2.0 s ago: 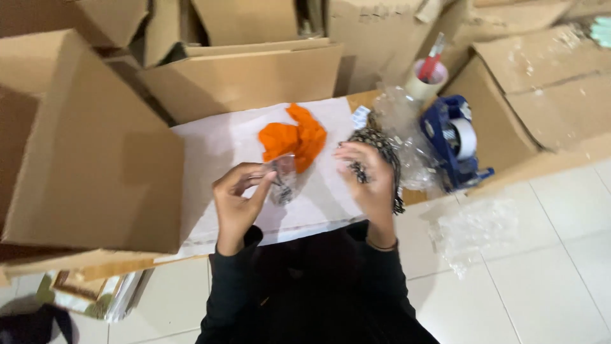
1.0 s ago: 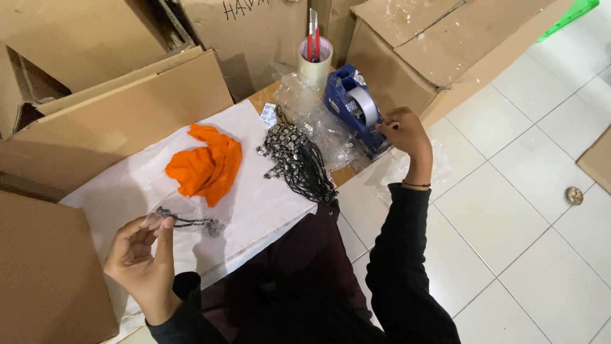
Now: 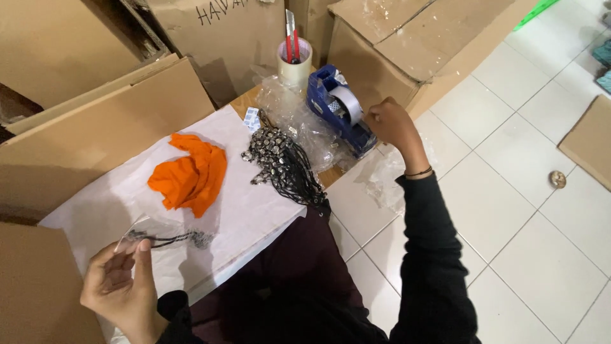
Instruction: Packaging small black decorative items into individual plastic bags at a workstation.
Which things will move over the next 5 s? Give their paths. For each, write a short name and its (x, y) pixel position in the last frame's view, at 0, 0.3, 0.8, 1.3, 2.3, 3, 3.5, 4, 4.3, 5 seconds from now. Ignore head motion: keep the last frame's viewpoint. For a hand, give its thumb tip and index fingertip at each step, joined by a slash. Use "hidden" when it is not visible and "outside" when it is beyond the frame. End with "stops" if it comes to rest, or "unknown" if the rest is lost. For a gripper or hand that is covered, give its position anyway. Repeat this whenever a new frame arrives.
left hand: (143, 242)/(124, 246) (139, 243)/(122, 249) (135, 244)/(119, 249) (132, 246)/(117, 251) (130, 247)/(113, 252) (134, 245)/(118, 249) stops
right hand: (367, 116)/(378, 130) (367, 113)/(375, 126) (381, 122)/(383, 133) (383, 130)/(376, 140) (385, 134)/(381, 142) (393, 133)/(383, 151) (391, 122)/(378, 148) (379, 129)/(375, 142) (380, 133)/(374, 143) (381, 134)/(374, 148)

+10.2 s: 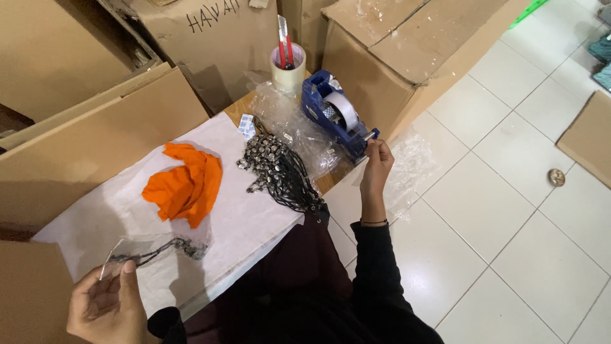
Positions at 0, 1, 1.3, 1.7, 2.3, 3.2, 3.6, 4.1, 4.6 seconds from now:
small piece of clear tape: hidden hidden hidden hidden hidden hidden (368, 143) (349, 162) (307, 185)
left hand: (126, 263)/(110, 268) (126, 263)/(107, 269) (124, 266)/(107, 270) (124, 265)/(104, 270) (127, 263)/(109, 269) (126, 263)/(108, 268) (125, 263)/(106, 269) (118, 271)/(100, 277) (122, 274)/(108, 280)
right hand: (372, 141)/(370, 153) (370, 143)/(370, 153) (370, 141)/(367, 149) (370, 144)/(368, 149) (369, 141)/(371, 153) (369, 143)/(370, 154) (369, 145)/(369, 155) (350, 169)/(349, 161) (310, 186)/(308, 177)

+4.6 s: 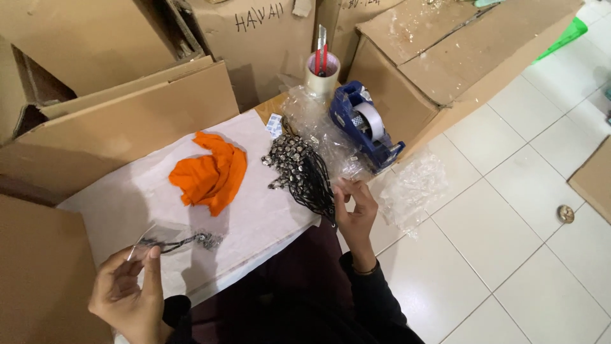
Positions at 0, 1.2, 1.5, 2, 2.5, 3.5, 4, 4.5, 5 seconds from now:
clear plastic bag with black cord bracelet: (181, 242) (180, 231) (174, 241) (162, 252) (166, 253) (182, 253) (176, 271) (175, 270) (162, 288)
small piece of clear tape: (334, 186) (274, 217) (223, 246) (200, 253) (201, 248) (202, 244) hidden hidden hidden
left hand: (152, 249)/(138, 252) (171, 236)/(156, 233) (174, 237)/(158, 231) (179, 244)/(160, 239) (182, 247)/(170, 243) (191, 255)/(179, 249) (192, 252)/(177, 245) (186, 250)/(172, 243) (157, 245)/(160, 251)
right hand: (336, 188)/(337, 179) (282, 216)/(288, 197) (229, 243)/(233, 237) (206, 248)/(216, 246) (207, 242)/(220, 242) (208, 244)/(221, 230) (192, 257)/(201, 262) (198, 246)/(192, 253) (183, 277)/(191, 279)

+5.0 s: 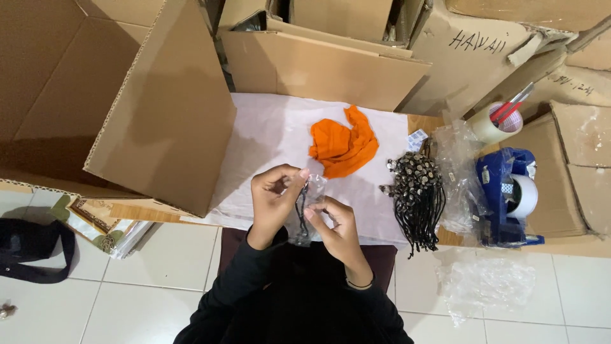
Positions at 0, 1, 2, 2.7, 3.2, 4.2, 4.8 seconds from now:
clear plastic bag with black cord bracelet: (305, 207) (256, 135) (255, 138) (257, 130) (243, 147) stops
left hand: (307, 172)/(306, 178) (254, 159)/(249, 148) (279, 177)/(262, 156) (281, 172)/(271, 150) (309, 186)/(307, 165) (328, 205)/(328, 187) (328, 205)/(326, 187)
right hand: (306, 209)/(307, 214) (316, 192)/(324, 176) (319, 202)/(327, 190) (433, 221)/(442, 218) (433, 212)/(434, 209) (476, 171)/(474, 170) (433, 195)/(436, 191)

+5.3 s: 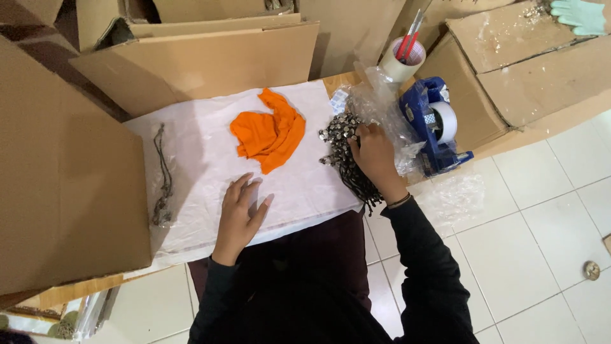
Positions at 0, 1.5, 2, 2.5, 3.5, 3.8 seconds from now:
black cord bracelet with silver beads: (353, 140) (265, 186) (209, 188) (238, 178) (240, 170) (236, 174)
left hand: (271, 200)/(262, 183) (263, 197)/(248, 171) (170, 196)/(183, 193) (225, 173)/(224, 166) (236, 172)/(236, 164) (233, 173)/(232, 169)
right hand: (351, 141)/(359, 135) (276, 163)/(266, 161) (253, 175)/(255, 176) (257, 166)/(255, 167) (240, 157)/(237, 155) (235, 167)/(228, 164)

